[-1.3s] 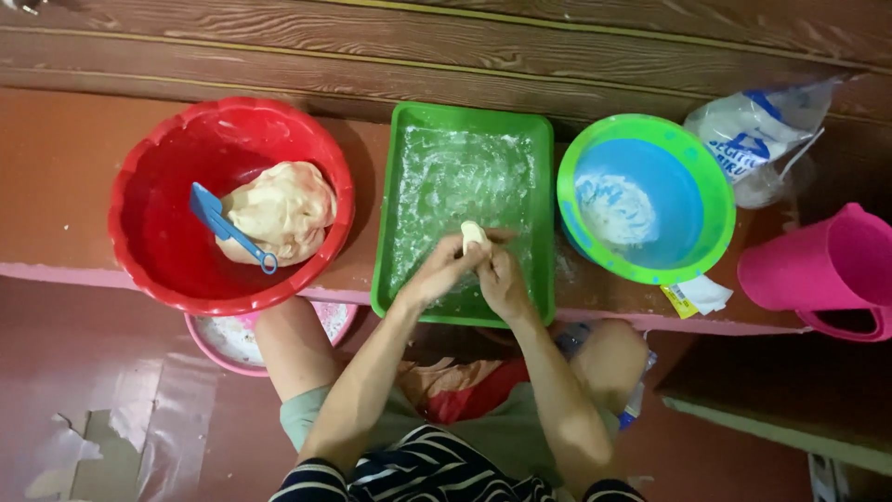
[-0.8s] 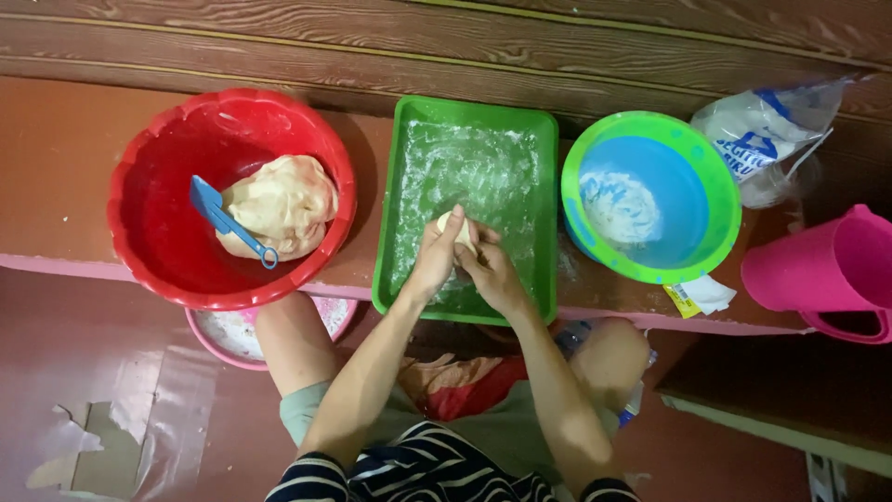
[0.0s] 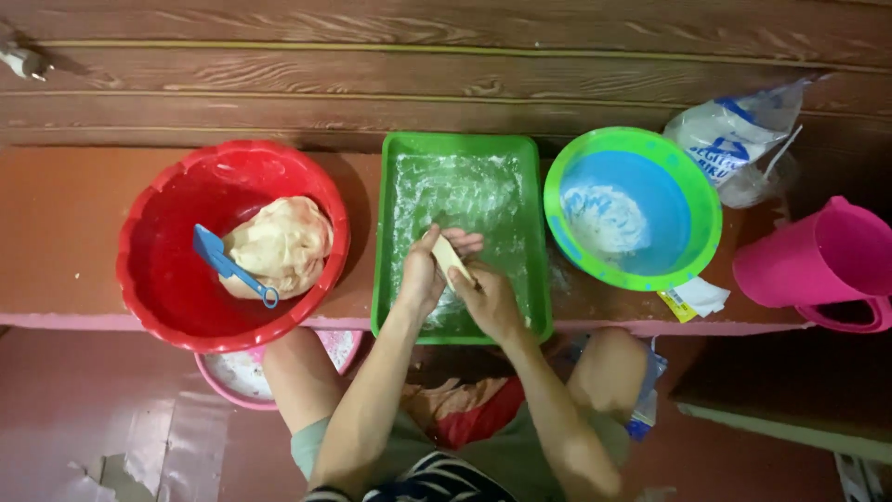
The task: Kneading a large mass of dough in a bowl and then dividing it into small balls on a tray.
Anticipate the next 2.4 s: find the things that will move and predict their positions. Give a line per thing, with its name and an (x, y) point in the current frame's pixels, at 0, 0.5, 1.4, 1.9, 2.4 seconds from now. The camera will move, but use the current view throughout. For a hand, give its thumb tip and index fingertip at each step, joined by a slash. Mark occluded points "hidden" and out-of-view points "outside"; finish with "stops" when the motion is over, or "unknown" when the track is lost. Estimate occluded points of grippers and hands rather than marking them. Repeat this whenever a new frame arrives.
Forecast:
small piece of dough: (450, 259) (442, 273) (454, 280) (433, 275) hidden
left hand: (436, 225)/(465, 234) (438, 229)/(461, 235) (451, 275)/(458, 249) (415, 251)/(433, 254) (450, 292)/(457, 243)
right hand: (451, 269)/(458, 297) (444, 299)/(437, 316) (460, 277)/(478, 283) (476, 283)/(475, 284) (454, 251)/(448, 204)

